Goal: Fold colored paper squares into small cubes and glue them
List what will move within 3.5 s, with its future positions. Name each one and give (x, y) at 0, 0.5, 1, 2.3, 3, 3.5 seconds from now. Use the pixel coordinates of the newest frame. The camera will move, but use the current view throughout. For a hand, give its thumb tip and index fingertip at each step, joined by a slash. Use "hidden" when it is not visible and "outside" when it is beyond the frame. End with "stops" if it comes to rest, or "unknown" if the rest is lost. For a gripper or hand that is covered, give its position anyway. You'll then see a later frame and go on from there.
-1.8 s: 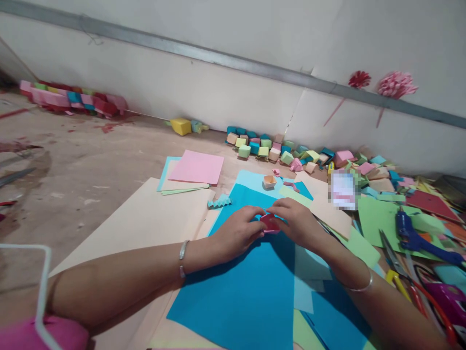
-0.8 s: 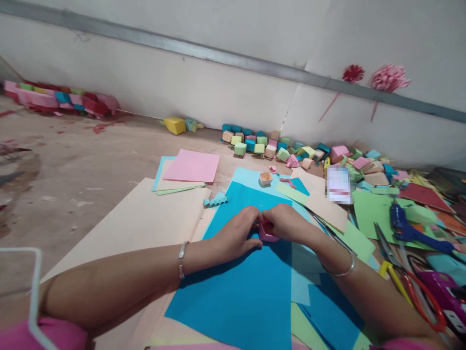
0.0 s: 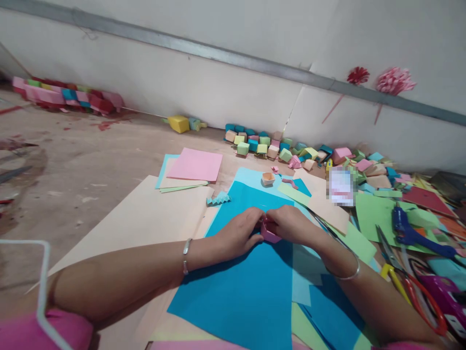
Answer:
light blue accordion-folded paper strip: (218, 199) hidden hidden (274, 202) (279, 216) (279, 217)
blue hot glue gun: (411, 233) (411, 233) (411, 233) (456, 251) (337, 244) (332, 247)
left hand: (265, 237)/(264, 226) (240, 205)/(241, 201) unknown
right hand: (269, 224)/(271, 226) (387, 222)/(375, 216) (464, 262)/(446, 246) (427, 275)/(366, 226) (344, 258)/(320, 266) (336, 262)/(316, 272)

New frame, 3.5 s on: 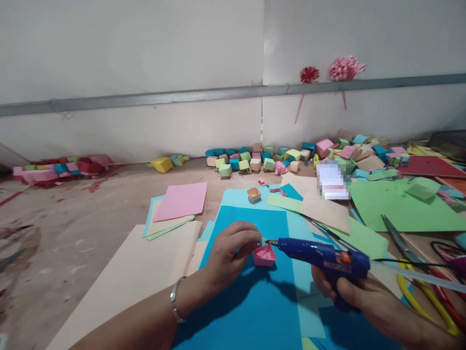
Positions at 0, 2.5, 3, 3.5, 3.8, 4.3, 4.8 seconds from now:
light blue accordion-folded paper strip: (261, 241) (265, 241) (262, 236) (258, 227) (256, 228) (252, 242) (272, 247)
blue hot glue gun: (328, 261) hidden hidden (429, 215) (426, 225) stops
left hand: (255, 242)/(262, 245) (263, 245)/(265, 249) (263, 240)/(264, 243) (257, 232)/(255, 230) (255, 229)/(253, 235) (260, 245)/(255, 247) (256, 280)/(255, 242)

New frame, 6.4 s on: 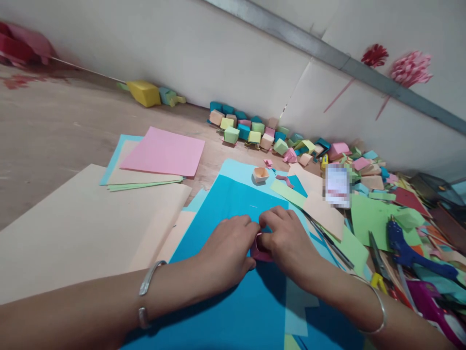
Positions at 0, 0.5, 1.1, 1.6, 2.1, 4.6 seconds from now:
small pink paper box: (261, 248) (260, 251) (265, 248) (264, 249) (266, 247) (270, 245)
blue hot glue gun: (405, 253) (405, 253) (405, 253) (405, 253) (405, 253) (387, 312)
left hand: (250, 259)/(252, 247) (252, 259)/(252, 243) (255, 260)/(253, 246) (252, 259)/(251, 251) (256, 256)/(256, 243) (282, 253)/(288, 250)
right hand: (259, 239)/(265, 246) (258, 235)/(261, 241) (270, 228)/(267, 232) (266, 226)/(264, 227) (267, 238)/(263, 232) (400, 346)/(374, 323)

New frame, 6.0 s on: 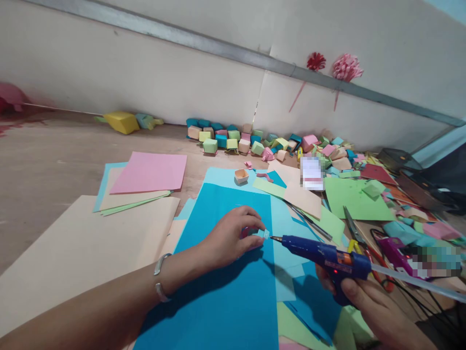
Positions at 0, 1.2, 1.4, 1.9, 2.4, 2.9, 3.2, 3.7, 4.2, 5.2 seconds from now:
small pink paper box: (251, 233) (251, 229) (250, 227) (249, 225) (247, 233) (245, 238) (244, 238) (242, 239) (253, 235) (259, 233)
light blue accordion-folded paper strip: (263, 234) (257, 230) (256, 230) (254, 226) (249, 225) (249, 229) (245, 233) (245, 237) (246, 238) hidden
blue hot glue gun: (331, 261) (431, 207) (389, 203) (370, 210) stops
small peach paper box: (241, 176) (241, 176) (241, 176) (241, 176) (241, 176) (241, 176) (241, 176) (229, 183) (220, 235) (237, 250)
left hand: (264, 240)/(267, 235) (264, 234)/(260, 230) (262, 234)/(259, 229) (261, 234)/(257, 229) (248, 235)/(248, 227) (239, 197)/(232, 181) (238, 182)/(247, 168) (237, 187)/(233, 190) (226, 251)/(225, 226) (241, 268)/(235, 247)
right hand: (339, 279)/(321, 280) (452, 219)/(437, 203) (408, 213)/(390, 200) (335, 217)/(324, 212) (250, 233)/(255, 227) (251, 231)/(252, 230) (249, 237)/(247, 236) (251, 242)/(247, 241) (250, 242)/(252, 245) (246, 249)/(244, 256)

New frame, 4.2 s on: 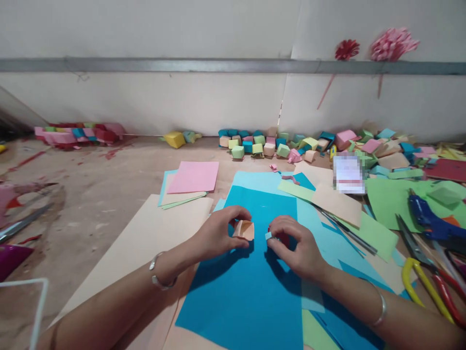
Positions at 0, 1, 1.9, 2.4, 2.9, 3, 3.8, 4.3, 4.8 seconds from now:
small pink paper box: (275, 233) (279, 234) (279, 233) (274, 231) (275, 234) (275, 234) (278, 241) (277, 240) (273, 245)
small peach paper box: (245, 230) (260, 246) (267, 247) (267, 245) (266, 246) (266, 247) (266, 239) (270, 233) (268, 235)
left hand: (250, 246)/(250, 223) (264, 263)/(258, 243) (269, 250)/(268, 242) (269, 245)/(267, 239) (265, 247)/(260, 236) (266, 248)/(259, 237) (265, 242)/(263, 234) (259, 235)/(261, 223) (264, 237)/(263, 228)
right hand: (271, 240)/(273, 243) (268, 246)/(266, 252) (266, 247)/(261, 248) (275, 247)/(259, 252) (286, 255)/(259, 254) (286, 255)/(259, 255) (275, 245)/(264, 249) (269, 248)/(263, 234) (265, 255)/(264, 238)

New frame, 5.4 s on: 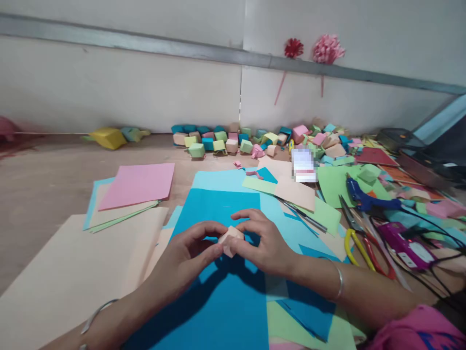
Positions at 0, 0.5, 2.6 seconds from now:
small pink paper box: (230, 250) (235, 246) (314, 226)
small peach paper box: (232, 239) (234, 233) (329, 245)
small pink paper strip: (250, 173) (250, 173) (458, 276)
left hand: (228, 246)/(230, 237) (228, 233)/(230, 229) (263, 233)/(263, 217)
right hand: (229, 243)/(230, 246) (267, 183)/(262, 183) (443, 265)/(423, 261)

